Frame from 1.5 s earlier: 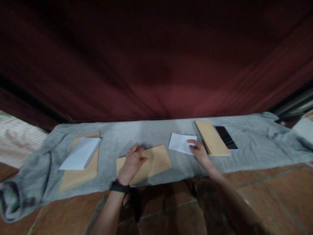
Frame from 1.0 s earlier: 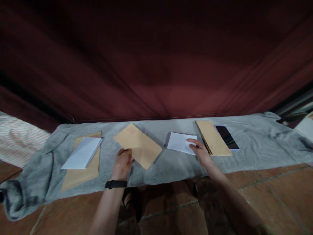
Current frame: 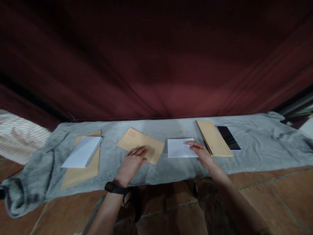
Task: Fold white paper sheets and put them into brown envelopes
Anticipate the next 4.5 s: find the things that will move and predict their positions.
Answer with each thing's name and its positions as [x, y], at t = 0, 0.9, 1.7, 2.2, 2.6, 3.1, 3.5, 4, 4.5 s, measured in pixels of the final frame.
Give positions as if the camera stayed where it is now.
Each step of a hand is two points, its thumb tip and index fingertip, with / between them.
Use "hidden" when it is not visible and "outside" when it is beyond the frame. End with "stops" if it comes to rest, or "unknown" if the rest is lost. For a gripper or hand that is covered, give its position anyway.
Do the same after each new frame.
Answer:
left hand: [145, 160]/[149, 152] [157, 164]/[162, 161] [165, 151]/[161, 144] [165, 150]/[162, 148] [163, 151]/[163, 154] [165, 150]/[165, 153] [167, 150]/[166, 153] stops
right hand: [191, 148]/[187, 145] [190, 148]/[187, 145] [190, 148]/[185, 146] [191, 145]/[186, 142] [193, 146]/[189, 138] [188, 149]/[186, 138] [187, 152]/[182, 141] [188, 154]/[182, 144] [187, 152]/[181, 143]

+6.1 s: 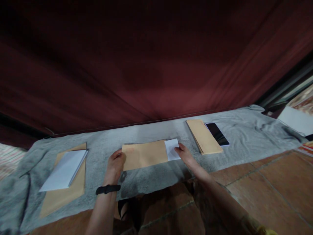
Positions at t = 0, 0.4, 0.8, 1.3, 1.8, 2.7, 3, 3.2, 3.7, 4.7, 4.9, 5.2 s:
brown envelope with red stamp mark: [145, 155] [146, 156] [149, 156] [147, 156] [147, 156] [147, 158] stops
folded white paper sheet: [171, 149] [174, 153] [175, 152] [173, 152] [172, 153] [172, 158] [173, 157] [173, 158] [173, 158] hidden hidden hidden
left hand: [125, 156]/[129, 151] [127, 154]/[129, 152] [129, 155]/[132, 152] [126, 157]/[127, 153] [125, 156]/[126, 152] [163, 175]/[162, 147] [162, 175]/[162, 146] [162, 175]/[162, 146] [164, 174]/[163, 145] [166, 174]/[164, 144] [165, 170]/[163, 144] [163, 168]/[162, 143]
right hand: [174, 149]/[173, 149] [176, 148]/[176, 151] [173, 147]/[174, 150] [176, 149]/[177, 151] [173, 150]/[174, 150] [171, 153]/[175, 157] [170, 152]/[176, 156] [170, 153]/[176, 157] [171, 152]/[172, 153] [171, 153]/[171, 154] [171, 153]/[170, 154] [171, 153]/[167, 153]

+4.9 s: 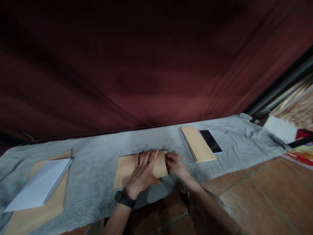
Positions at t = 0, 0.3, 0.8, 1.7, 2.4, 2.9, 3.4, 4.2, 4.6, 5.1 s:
brown envelope with red stamp mark: [141, 168] [140, 169] [140, 169] [138, 167] [148, 159] [140, 160] [138, 159] [138, 160] [141, 161] [141, 162]
left hand: [158, 180]/[157, 151] [156, 177]/[155, 150] [156, 178]/[156, 152] [149, 177]/[163, 166] [150, 177]/[165, 168] [143, 191]/[151, 175] [144, 187]/[149, 184] [144, 185]/[146, 182] [137, 187]/[141, 184] [150, 190]/[146, 183]
right hand: [165, 161]/[164, 162] [165, 161]/[161, 161] [166, 166]/[162, 168] [165, 170]/[162, 171] [170, 162]/[166, 149] [162, 175]/[158, 175] [160, 171]/[158, 173] [160, 169]/[160, 169] [159, 174]/[160, 174] [161, 179]/[160, 176]

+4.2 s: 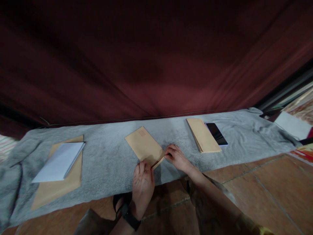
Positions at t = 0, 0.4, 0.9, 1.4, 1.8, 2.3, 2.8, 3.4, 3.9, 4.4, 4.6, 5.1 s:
left hand: [150, 169]/[152, 167] [144, 170]/[148, 169] [156, 173]/[153, 167] [152, 175]/[158, 168] [150, 172]/[153, 169] [150, 171]/[151, 168] [153, 173]/[152, 170] [151, 160]/[150, 149] [153, 154]/[149, 143] [152, 150]/[147, 140] [152, 151]/[147, 141] [155, 154]/[148, 142]
right hand: [165, 156]/[165, 157] [164, 161]/[165, 161] [166, 166]/[165, 162] [162, 175]/[153, 165] [164, 163]/[162, 164] [164, 164]/[162, 164] [163, 166]/[162, 164] [157, 165]/[152, 156] [157, 167]/[154, 155] [160, 169]/[156, 156] [162, 173]/[157, 157] [162, 173]/[157, 157]

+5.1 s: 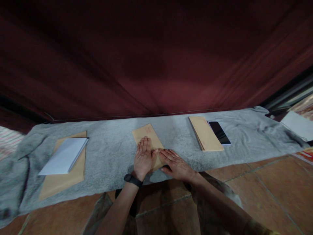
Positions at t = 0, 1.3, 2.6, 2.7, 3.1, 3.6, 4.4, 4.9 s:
left hand: [156, 151]/[150, 140] [152, 169]/[153, 168] [150, 167]/[150, 168] [149, 166]/[149, 165] [162, 175]/[166, 161] [166, 177]/[163, 161] [161, 181]/[160, 165] [157, 185]/[154, 168]
right hand: [163, 170]/[158, 154] [165, 161]/[162, 159] [166, 157]/[165, 157] [166, 157]/[166, 158] [166, 157]/[165, 158] [167, 157]/[165, 156] [155, 180]/[152, 163] [157, 181]/[154, 163]

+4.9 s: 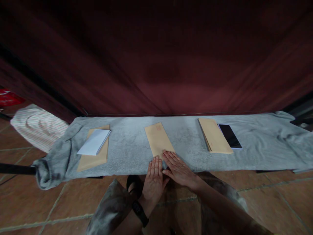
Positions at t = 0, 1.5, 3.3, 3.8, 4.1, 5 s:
left hand: [164, 176]/[162, 160] [94, 149]/[86, 149] [98, 146]/[90, 140] [176, 176]/[173, 158] [171, 177]/[167, 159] [163, 177]/[158, 159]
right hand: [164, 172]/[162, 155] [167, 167]/[164, 154] [165, 168]/[163, 153] [168, 168]/[164, 153] [169, 163]/[165, 150] [170, 161]/[171, 147]

